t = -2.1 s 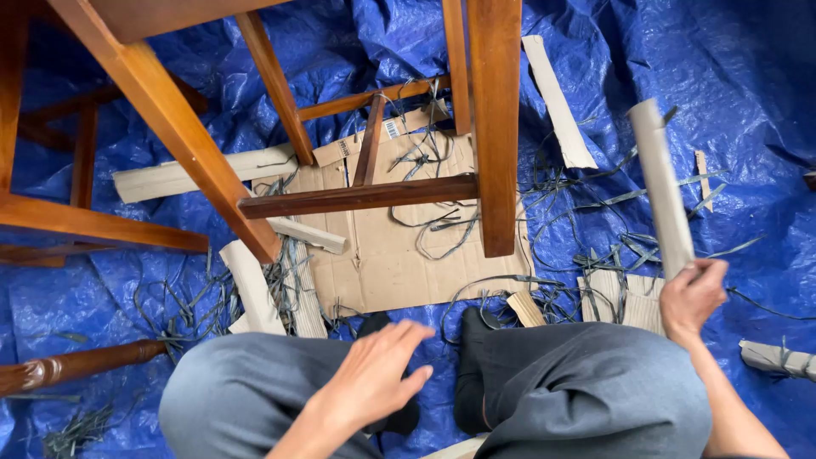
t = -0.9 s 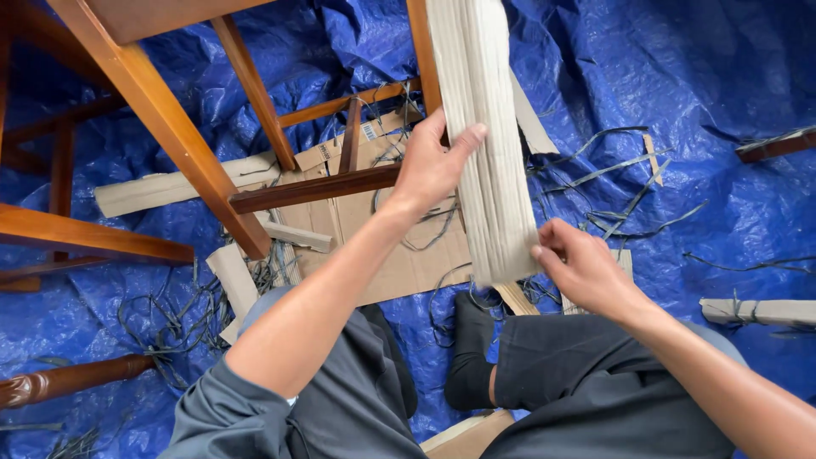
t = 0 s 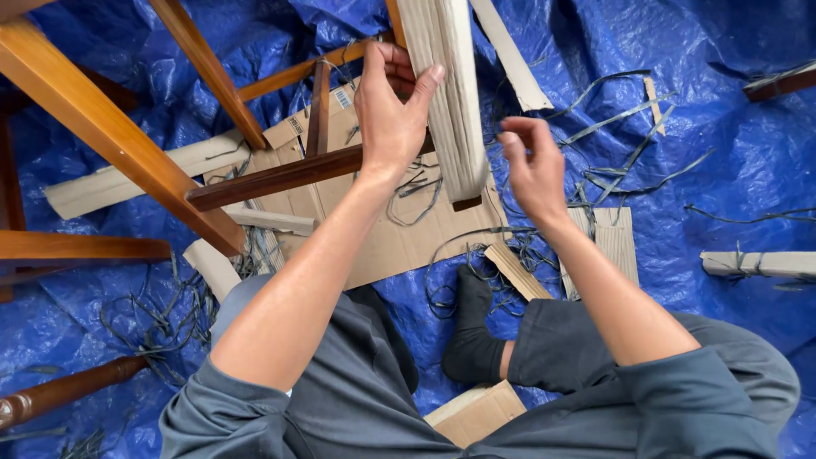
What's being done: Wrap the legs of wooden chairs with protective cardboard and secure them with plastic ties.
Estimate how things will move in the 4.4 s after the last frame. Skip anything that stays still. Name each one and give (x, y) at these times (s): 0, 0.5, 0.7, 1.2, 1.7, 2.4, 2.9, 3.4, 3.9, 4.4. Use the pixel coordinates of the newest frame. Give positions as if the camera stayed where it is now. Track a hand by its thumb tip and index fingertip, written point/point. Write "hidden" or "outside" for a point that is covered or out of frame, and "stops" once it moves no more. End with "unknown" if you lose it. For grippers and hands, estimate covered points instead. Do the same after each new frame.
long folded cardboard strip: (446, 89) (452, 91) (451, 91) (448, 94) (452, 75) (441, 52) (448, 68) (441, 75) (438, 69) (438, 66)
short grey plastic tie: hidden hidden (472, 245) (517, 184) (540, 107) (466, 115) (419, 121) (421, 125) (414, 127) (427, 136)
left hand: (442, 66)/(409, 64) (448, 61)/(417, 58) (449, 58)/(413, 55) (445, 65)/(411, 59) (450, 77)/(420, 72) (446, 101)/(420, 94) (414, 128)/(429, 84) (411, 138)/(442, 105) (397, 132)/(402, 130) (411, 174)/(410, 168)
right hand: (506, 139)/(509, 129) (510, 224)/(512, 224) (474, 247)/(483, 249) (525, 175)/(518, 192) (548, 105)/(559, 94) (441, 136)/(444, 107) (440, 144)/(433, 110) (437, 146)/(443, 101) (438, 151)/(460, 110) (436, 145)/(487, 123)

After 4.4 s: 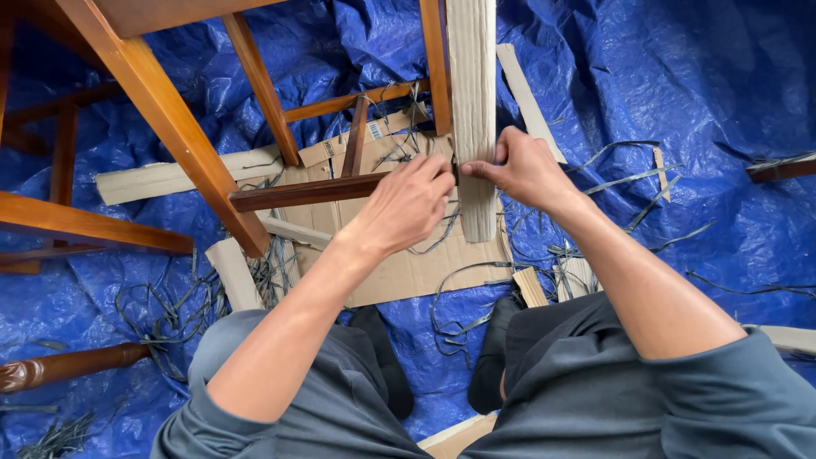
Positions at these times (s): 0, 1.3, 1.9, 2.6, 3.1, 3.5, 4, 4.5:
left hand: (440, 197)/(440, 191) (444, 173)/(449, 161) (419, 175)/(418, 172) (416, 185)/(421, 170) (415, 175)/(417, 168) (449, 203)/(453, 196) (458, 165)/(459, 162) (451, 182)/(456, 169)
right hand: (463, 175)/(509, 161) (475, 175)/(473, 167) (463, 167)/(469, 163) (461, 174)/(464, 170) (466, 173)/(474, 170) (464, 175)/(463, 164) (458, 177)/(460, 171) (461, 180)/(467, 176)

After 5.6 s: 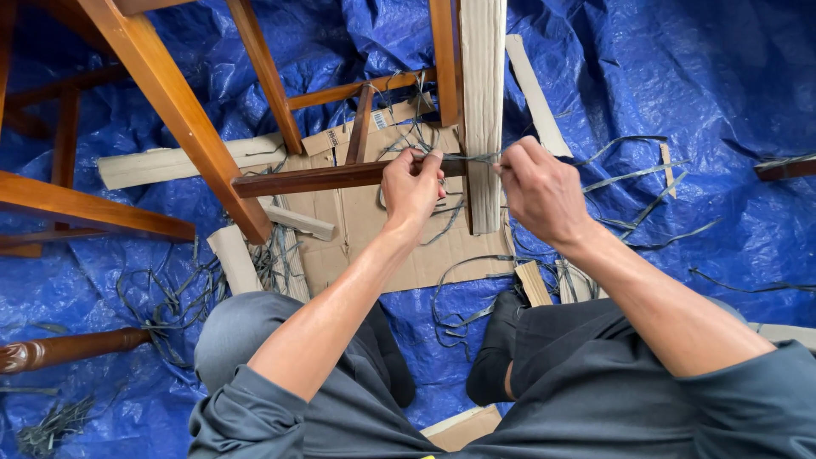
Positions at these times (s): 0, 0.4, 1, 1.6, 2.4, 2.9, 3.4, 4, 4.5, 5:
left hand: (440, 153)/(440, 169) (435, 136)/(434, 145) (475, 172)/(475, 158) (474, 161)/(469, 151) (454, 175)/(451, 169) (465, 166)/(457, 165) (462, 166)/(460, 152) (463, 168)/(463, 155) (465, 161)/(462, 152) (462, 157)/(462, 150)
right hand: (497, 169)/(506, 169) (500, 181)/(507, 179) (484, 165)/(493, 165) (481, 167)/(485, 158) (480, 164)/(473, 155) (474, 168)/(470, 158) (475, 159)/(476, 158) (475, 153)/(477, 150) (479, 154)/(486, 148) (475, 164)/(477, 157)

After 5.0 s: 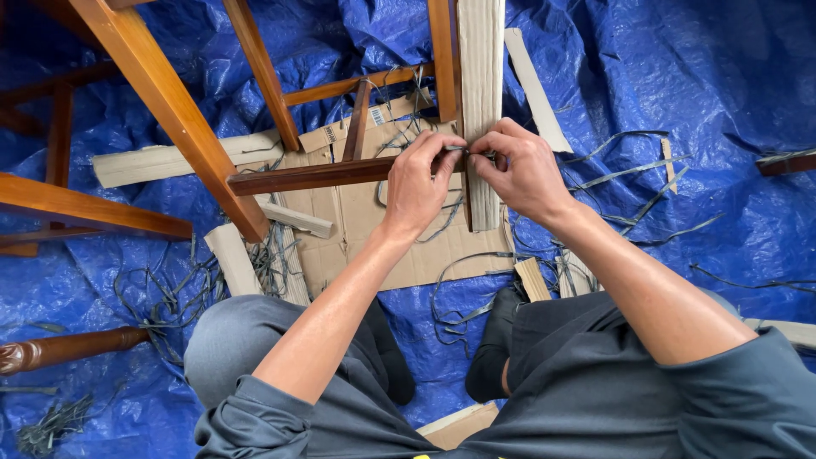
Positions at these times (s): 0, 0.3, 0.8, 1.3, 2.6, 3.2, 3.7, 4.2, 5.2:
short grey plastic tie: (464, 149) (464, 153) (467, 151) (466, 151) (486, 150) stops
long grey plastic strap: (625, 172) (625, 172) (625, 172) (625, 172) (625, 172) (625, 172) (634, 158) (634, 145) (631, 116)
left hand: (460, 153)/(461, 145) (455, 162)/(444, 163) (467, 159)/(461, 156) (465, 158)/(460, 159) (451, 176)/(445, 160) (472, 156)/(470, 144) (468, 164)/(466, 155) (485, 238)/(483, 234) (563, 162)/(569, 141)
right hand: (474, 159)/(476, 152) (474, 158)/(477, 152) (480, 154)/(480, 151) (477, 160)/(474, 152) (560, 215)/(558, 213) (525, 244)/(528, 241) (564, 178)/(564, 172) unknown

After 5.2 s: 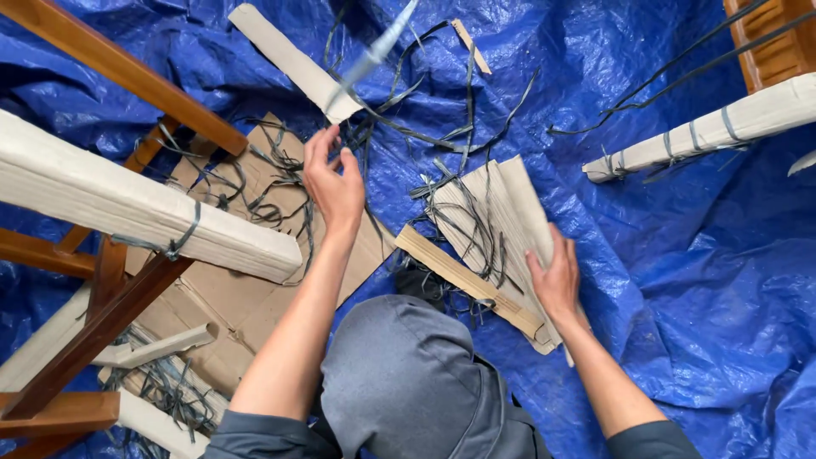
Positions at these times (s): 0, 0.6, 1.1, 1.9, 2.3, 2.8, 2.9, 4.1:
grey plastic tie: hidden (509, 229) (404, 156) (225, 104) (179, 207) (187, 200) (141, 232) (128, 294)
left hand: (346, 149)/(336, 122) (375, 238)/(374, 220) (305, 316)/(291, 256) (67, 243)/(79, 228) (191, 212)/(195, 191) (124, 284)/(136, 276) (110, 314)/(117, 307) (72, 299)/(98, 282)
right hand: (528, 252)/(555, 224) (507, 236)/(511, 237) (433, 179)/(441, 176) (292, 94)/(294, 105) (212, 179)/(203, 175) (239, 192)/(208, 185) (211, 225)/(192, 219) (97, 317)/(80, 314)

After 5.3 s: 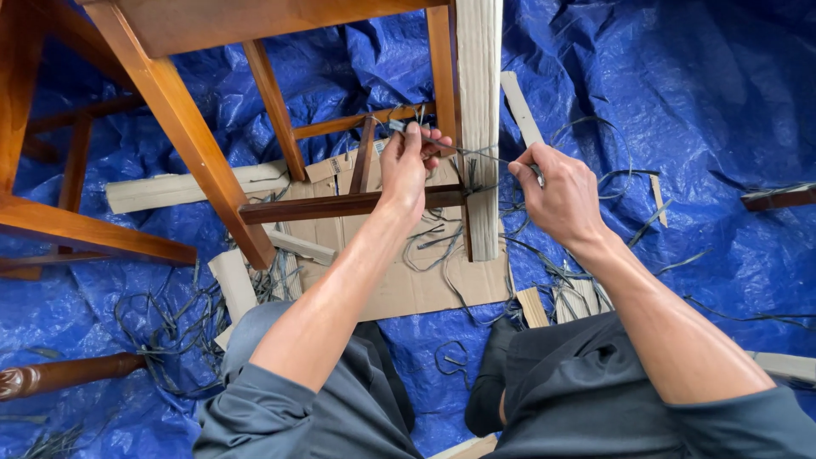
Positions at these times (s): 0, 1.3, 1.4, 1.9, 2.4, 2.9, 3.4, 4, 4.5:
grey plastic tie: (472, 152) (475, 149) (468, 151) (471, 154) (460, 162) (473, 160) (471, 148) (474, 158) (528, 149)
left hand: (413, 126)/(430, 138) (419, 133)/(420, 145) (428, 141)/(427, 150) (460, 131)/(464, 124) (466, 165)/(465, 138) (470, 163)/(463, 133) (469, 158)/(467, 138) (443, 148)/(442, 142) (330, 259)/(320, 225)
right hand: (514, 165)/(525, 167) (478, 156)/(481, 161) (475, 153)/(477, 156) (475, 156)/(476, 154) (475, 165)/(476, 154) (479, 164)/(482, 154) (481, 154)/(481, 148) (497, 172)/(503, 156) (686, 273)/(679, 274)

